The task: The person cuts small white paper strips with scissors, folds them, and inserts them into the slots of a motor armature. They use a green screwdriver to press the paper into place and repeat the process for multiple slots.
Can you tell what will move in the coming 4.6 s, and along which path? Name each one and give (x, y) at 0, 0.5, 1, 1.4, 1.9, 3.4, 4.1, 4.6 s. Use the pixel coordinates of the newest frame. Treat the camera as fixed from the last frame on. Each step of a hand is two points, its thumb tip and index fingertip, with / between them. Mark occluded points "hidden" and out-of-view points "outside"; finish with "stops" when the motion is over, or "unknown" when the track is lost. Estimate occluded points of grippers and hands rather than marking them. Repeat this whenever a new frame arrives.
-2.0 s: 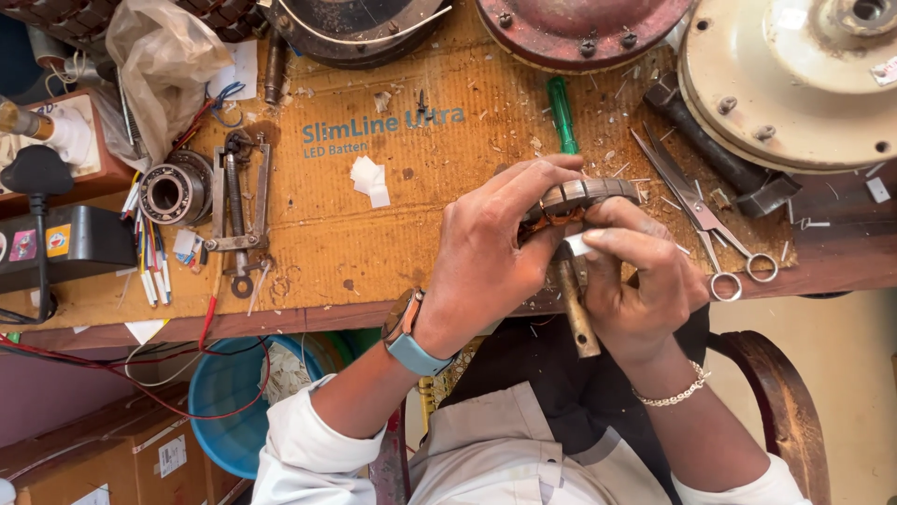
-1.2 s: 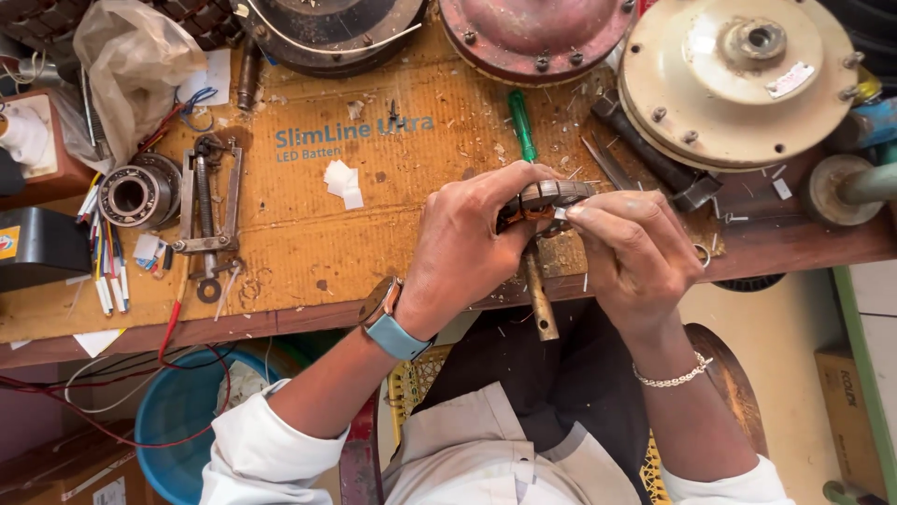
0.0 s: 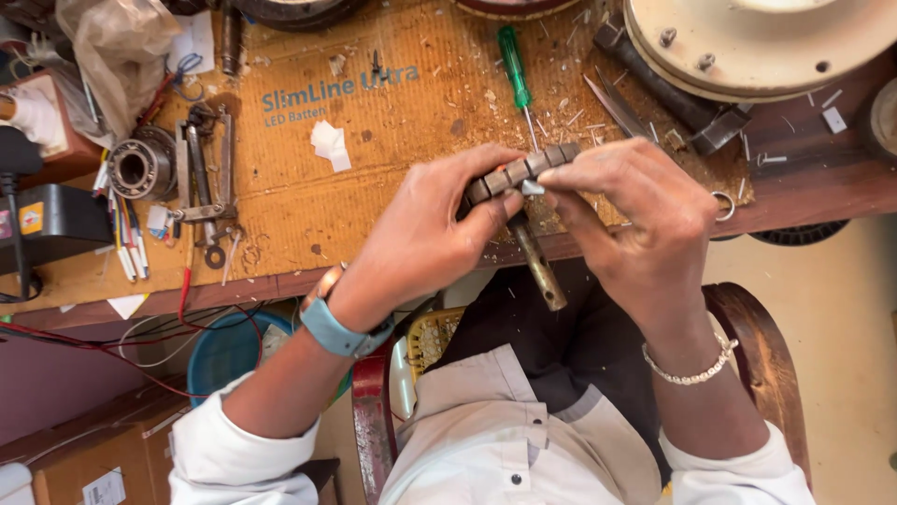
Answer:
motor armature with copper coils and shaft: (513, 182) (522, 176) (522, 172) (514, 179) (503, 195) (486, 174) (491, 168) (491, 164)
small white paper strip: (531, 187) (537, 185) (532, 178) (527, 191) (520, 206) hidden hidden hidden
left hand: (514, 205)/(525, 165) (524, 200)/(519, 164) (515, 202)/(508, 166) (515, 206)/(501, 180) (497, 222)/(511, 173) (500, 215)/(476, 169) stops
right hand: (552, 188)/(557, 172) (559, 193)/(556, 177) (564, 195)/(549, 174) (536, 200)/(525, 181) (515, 215)/(541, 168) (502, 208)/(520, 164) (509, 193)/(522, 157) (507, 193)/(523, 158)

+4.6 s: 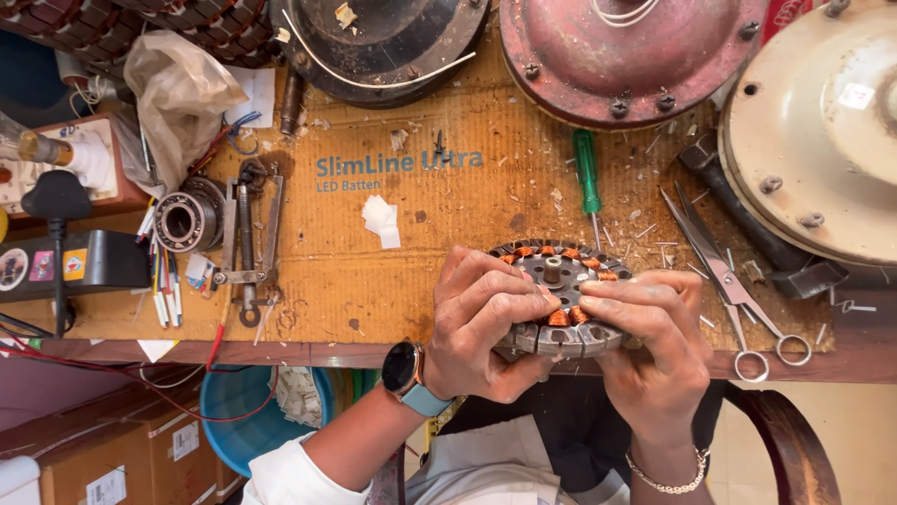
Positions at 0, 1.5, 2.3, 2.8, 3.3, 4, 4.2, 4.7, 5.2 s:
motor armature with copper coils and shaft: (555, 295) (561, 313) (554, 306) (555, 314) (562, 316) (595, 326) (572, 332) (565, 338) (583, 338)
green-handled screwdriver: (590, 192) (590, 192) (590, 192) (590, 192) (590, 192) (590, 192) (582, 188) (873, 341) (733, 446)
left hand: (554, 349)/(546, 305) (580, 363)/(559, 325) (558, 346)/(546, 319) (579, 366)/(553, 327) (575, 351)/(551, 325) (546, 334)/(585, 322) (533, 348)/(590, 327) (539, 361)/(578, 338) (542, 349)/(608, 343)
right hand: (568, 323)/(593, 298) (605, 333)/(609, 316) (605, 320)/(609, 314) (606, 329)/(612, 318) (611, 339)/(612, 323) (636, 225)/(624, 198) (555, 217)/(588, 151) (787, 375)/outside (719, 469)/(792, 464)

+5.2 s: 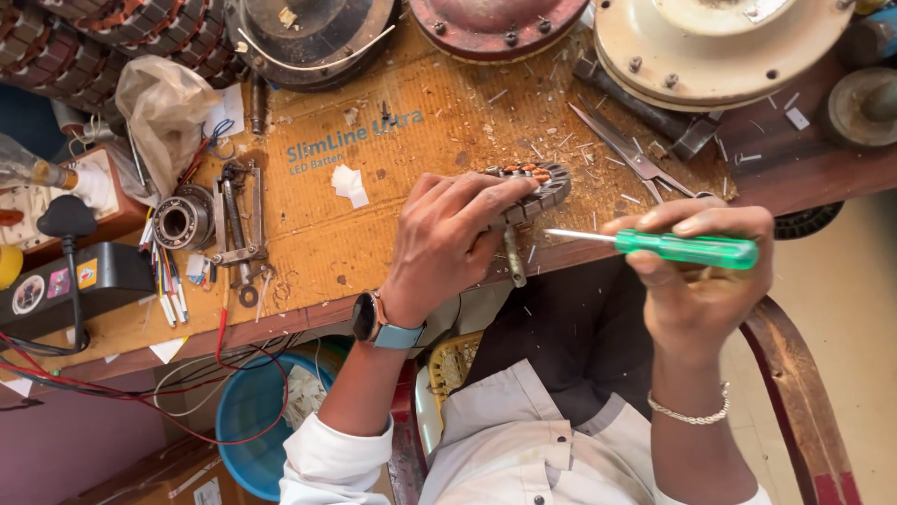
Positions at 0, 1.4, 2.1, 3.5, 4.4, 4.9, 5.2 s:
motor armature with copper coils and shaft: (514, 192) (510, 193) (505, 194) (508, 195) (492, 195) stops
green-handled screwdriver: (652, 244) (586, 274) (708, 133) (491, 115) stops
metal scissors: (643, 167) (643, 167) (643, 167) (643, 167) (638, 169) (680, 187) (682, 327)
small white paper strip: (359, 199) (359, 199) (359, 199) (359, 199) (377, 263) (390, 310) (422, 331)
left hand: (491, 223)/(528, 179) (492, 224)/(521, 180) (500, 240)/(506, 185) (494, 231)/(512, 167) (399, 298)/(370, 264) (388, 305)/(378, 303) (417, 334)/(416, 325)
right hand: (636, 250)/(688, 229) (550, 269)/(585, 255) (640, 141)/(667, 106) (545, 217)/(537, 168) (667, 227)/(683, 211) (687, 270)/(711, 213) (613, 342)/(611, 308)

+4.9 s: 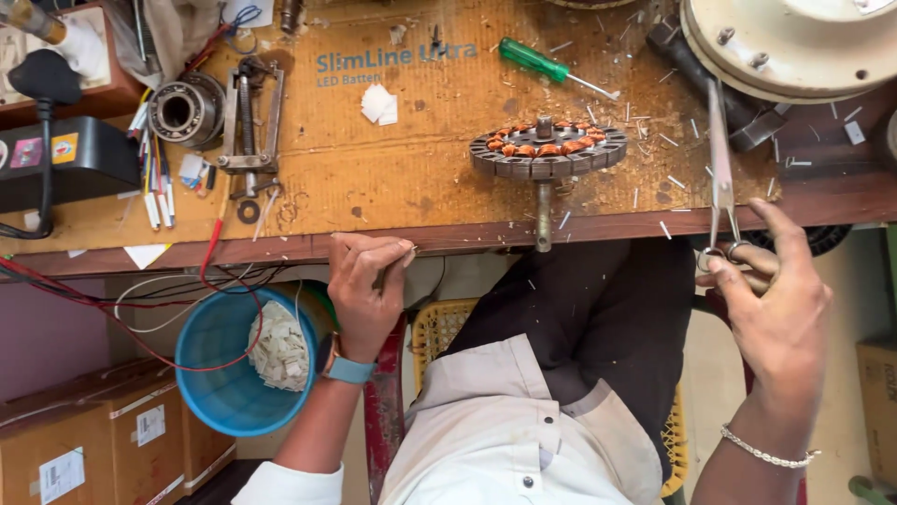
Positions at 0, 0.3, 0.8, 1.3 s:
metal scissors: (722, 185) (689, 324) (538, 338) (531, 352)
small white paper strip: (409, 255) (438, 283) (516, 296) (502, 303)
left hand: (410, 250)/(402, 245) (436, 285)/(435, 276) (509, 293)/(511, 285) (494, 300)/(497, 298)
right hand: (719, 267)/(756, 214) (624, 327)/(627, 293) (534, 425)/(519, 370) (541, 433)/(518, 392)

